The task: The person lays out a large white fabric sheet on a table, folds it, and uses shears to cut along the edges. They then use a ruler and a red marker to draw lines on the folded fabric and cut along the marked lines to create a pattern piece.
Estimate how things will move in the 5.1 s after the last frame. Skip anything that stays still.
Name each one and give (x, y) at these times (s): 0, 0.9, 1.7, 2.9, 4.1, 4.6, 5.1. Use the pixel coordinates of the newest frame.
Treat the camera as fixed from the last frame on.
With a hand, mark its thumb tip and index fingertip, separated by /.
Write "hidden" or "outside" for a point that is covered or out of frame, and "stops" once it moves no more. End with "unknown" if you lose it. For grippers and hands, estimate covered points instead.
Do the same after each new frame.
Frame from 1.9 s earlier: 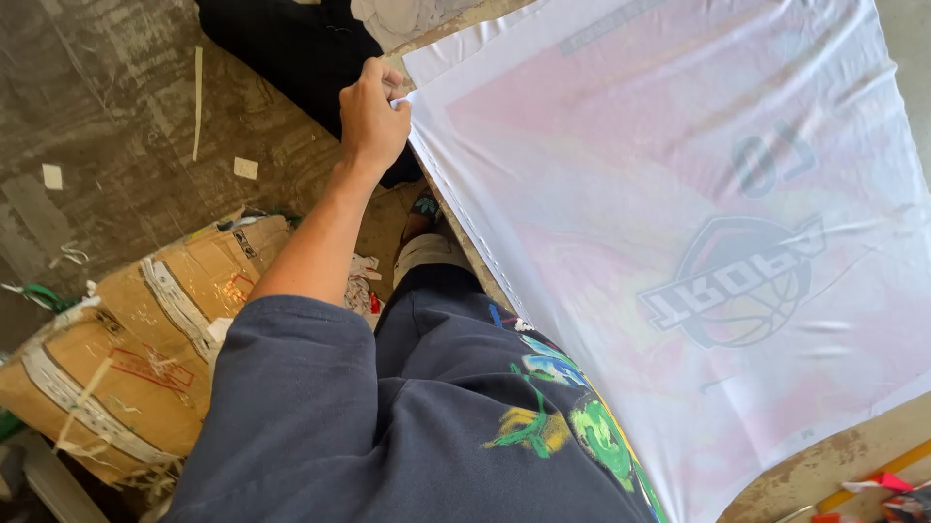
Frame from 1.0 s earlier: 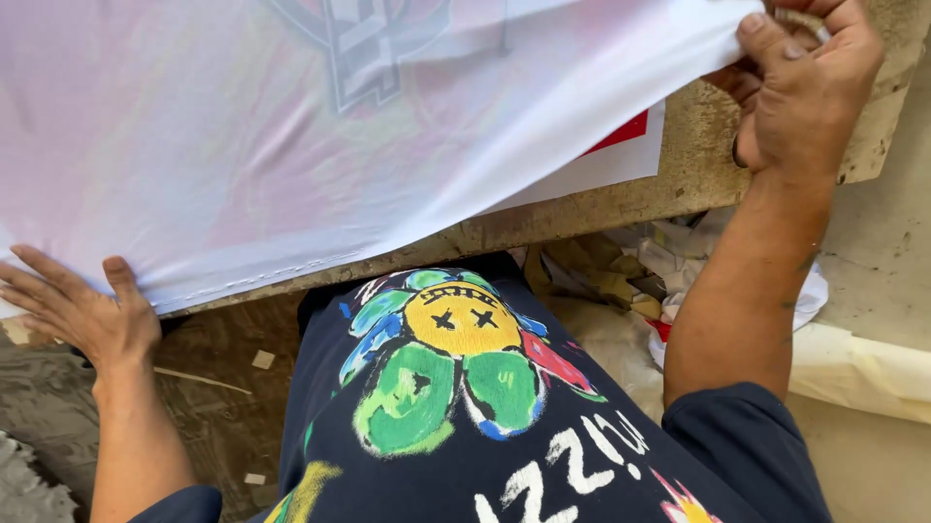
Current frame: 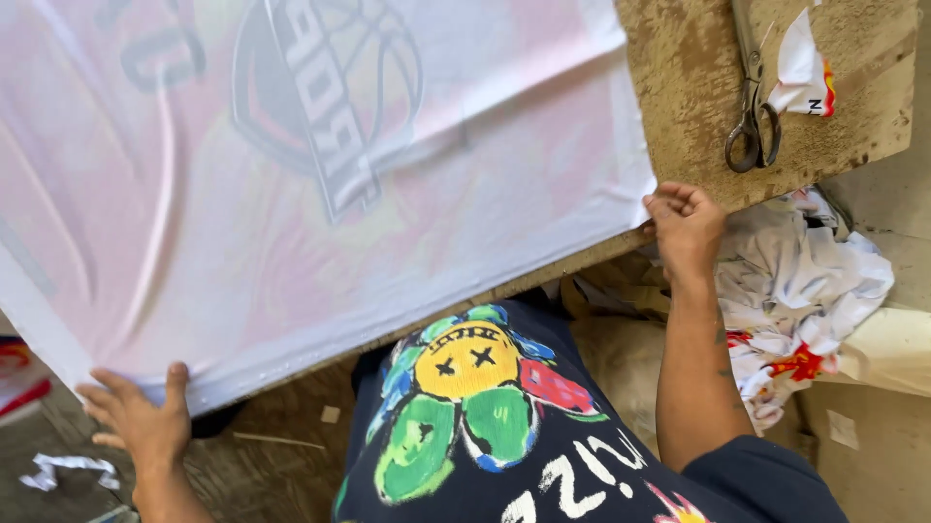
white fabric sheet with basketball logo: (291, 138) (348, 96) (337, 75) (340, 72) (352, 81) stops
left hand: (178, 365)/(94, 375) outside outside outside outside unknown
right hand: (647, 198)/(658, 191) (603, 230)/(606, 234) (583, 230)/(590, 233) (592, 229)/(594, 228) (627, 232)/(624, 243) (623, 222)/(630, 229) (702, 196)/(709, 199)

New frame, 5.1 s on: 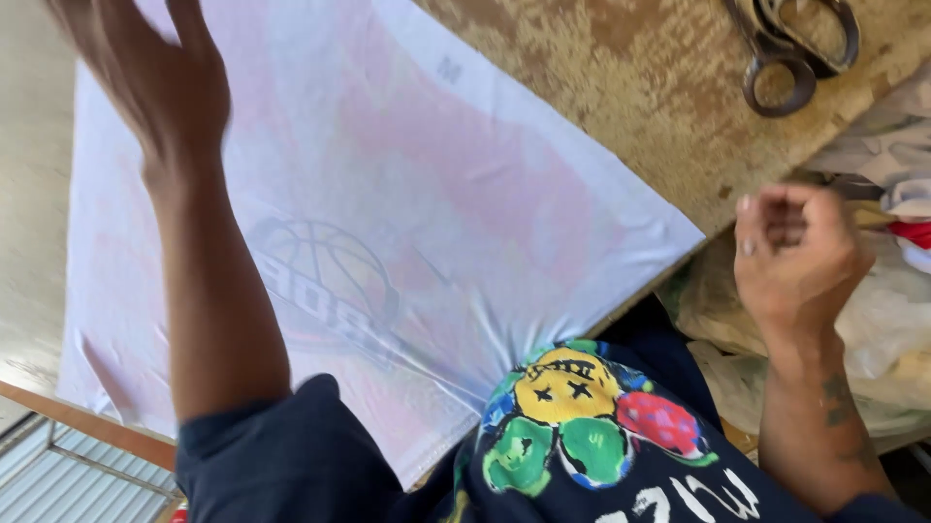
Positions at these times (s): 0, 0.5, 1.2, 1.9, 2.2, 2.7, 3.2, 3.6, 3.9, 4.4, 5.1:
white fabric sheet with basketball logo: (349, 240) (349, 240) (349, 240) (305, 294) (296, 297) (266, 317) (256, 454) (323, 383) (327, 377) (321, 382) (525, 364)
right hand: (741, 196)/(755, 194) (519, 232)/(482, 151) (200, 294)/(158, 203) (205, 271)/(163, 197) (206, 274)/(161, 201) (212, 260)/(162, 192) unknown

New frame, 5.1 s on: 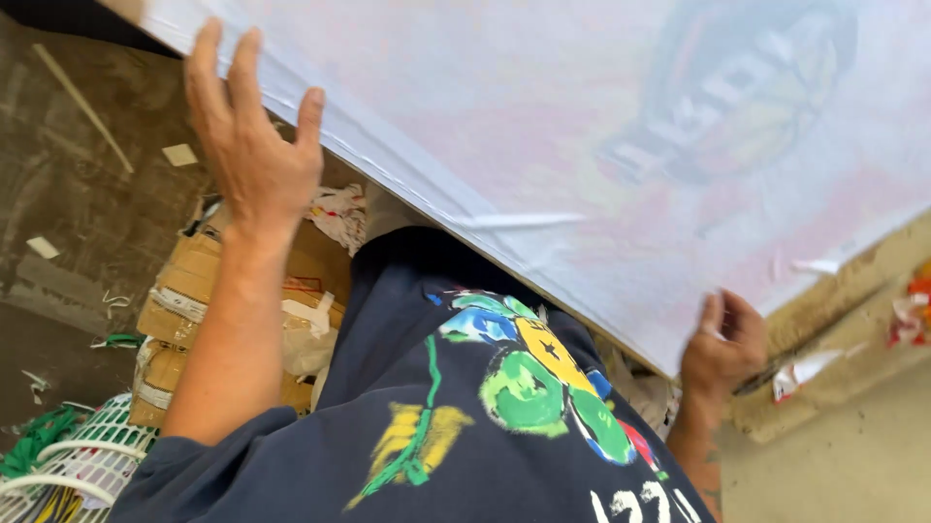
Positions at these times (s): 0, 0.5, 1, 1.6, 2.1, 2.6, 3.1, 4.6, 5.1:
large metal shears: hidden (814, 349) (798, 406) (739, 396) (724, 376) (694, 350) (667, 331) (607, 284) (580, 274)
left hand: (316, 85)/(245, 32) (624, 345)/(650, 331) (656, 379)/(685, 369) (649, 383)/(678, 371) (651, 377)/(676, 369) (657, 378)/(671, 372) (662, 378)/(661, 380) (606, 316)/(539, 259) (530, 234)/(439, 199)
right hand: (711, 299)/(723, 297) (761, 378)/(785, 374) (808, 467)/(805, 411) (771, 443)/(739, 390) (746, 425)/(733, 376) (724, 386)/(704, 355) (683, 392)/(680, 333) (616, 342)/(619, 279) (594, 335)/(599, 264)

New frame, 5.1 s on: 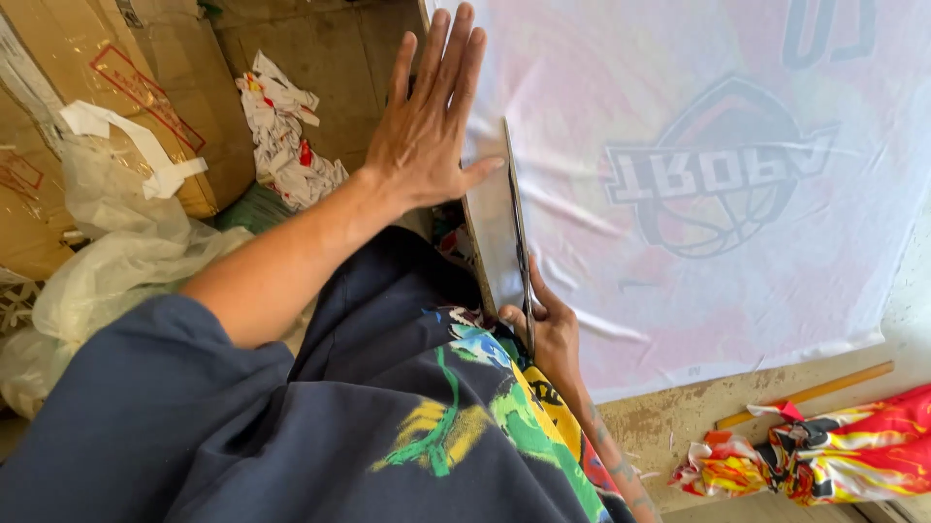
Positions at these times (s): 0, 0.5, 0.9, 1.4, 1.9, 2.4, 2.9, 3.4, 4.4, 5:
large metal shears: (521, 247) (515, 187) (508, 134) (496, 64) outside outside outside outside outside outside
long white fabric strip: hidden hidden (457, 60) (457, 60) (457, 60) (457, 60) (457, 60) outside hidden hidden
left hand: (517, 165)/(480, 47) (504, 165)/(476, 35) (500, 140)/(481, 30) outside outside outside outside outside outside outside
right hand: (501, 307)/(536, 254) (493, 247)/(531, 198) (481, 200)/(523, 150) (470, 133)/(513, 92) (444, 42)/(496, 2) outside outside outside outside outside

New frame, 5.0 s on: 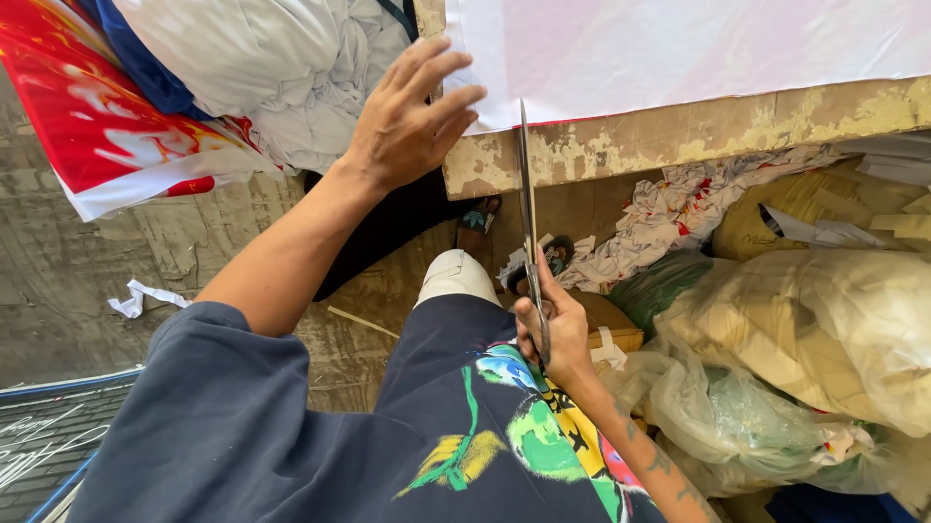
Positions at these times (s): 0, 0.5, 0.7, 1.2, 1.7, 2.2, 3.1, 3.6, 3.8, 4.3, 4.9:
large metal shears: (531, 232) (524, 184) (524, 190) (524, 133) (517, 99) (507, 30) outside outside outside outside outside
left hand: (478, 112)/(480, 93) (479, 99)/(472, 87) (477, 99)/(473, 85) (478, 102)/(472, 84) outside outside outside outside outside outside outside
right hand: (519, 298)/(542, 249) (500, 248)/(534, 198) (499, 251)/(534, 200) (490, 182)/(525, 136) (509, 131)/(524, 75) (477, 15)/outside outside outside outside outside outside

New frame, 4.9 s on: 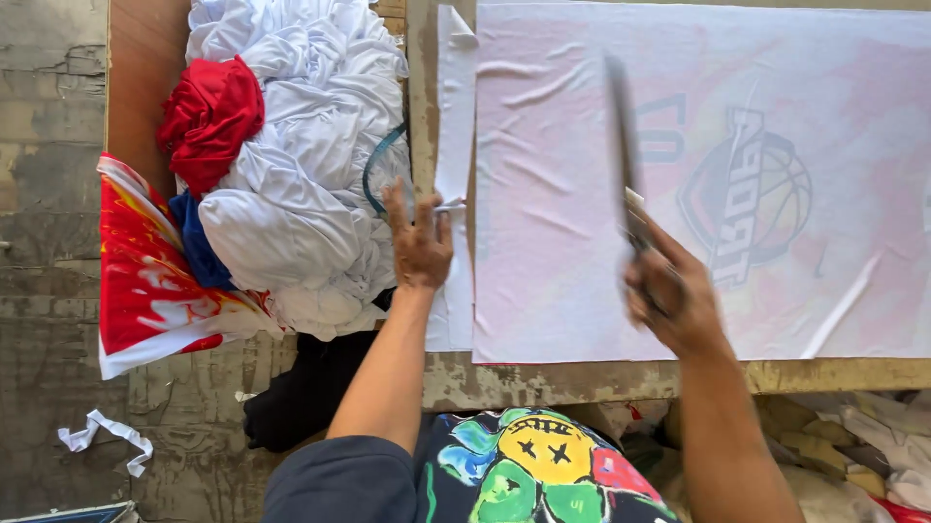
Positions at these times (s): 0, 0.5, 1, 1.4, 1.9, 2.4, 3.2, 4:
white fabric sheet with basketball logo: (706, 186) (706, 186) (706, 186) (706, 186) (726, 259) (704, 249) (697, 249) (708, 247)
white fabric sheet with red print: hidden hidden hidden hidden hidden (730, 283) (715, 257) (726, 250)
large metal shears: (630, 196) (927, 366) outside outside outside outside outside hidden
white fabric strip: (454, 189) (451, 495) hidden hidden hidden hidden hidden hidden
left hand: (444, 212)/(439, 199) (411, 469)/(396, 465) (452, 430)/(443, 410) (482, 362)/(492, 353) (473, 423)/(468, 409) (446, 236)/(438, 236) (466, 199)/(457, 186) (477, 184)/(465, 175)
right hand: (641, 253)/(634, 209) outside outside (899, 348)/(904, 341) outside outside outside outside

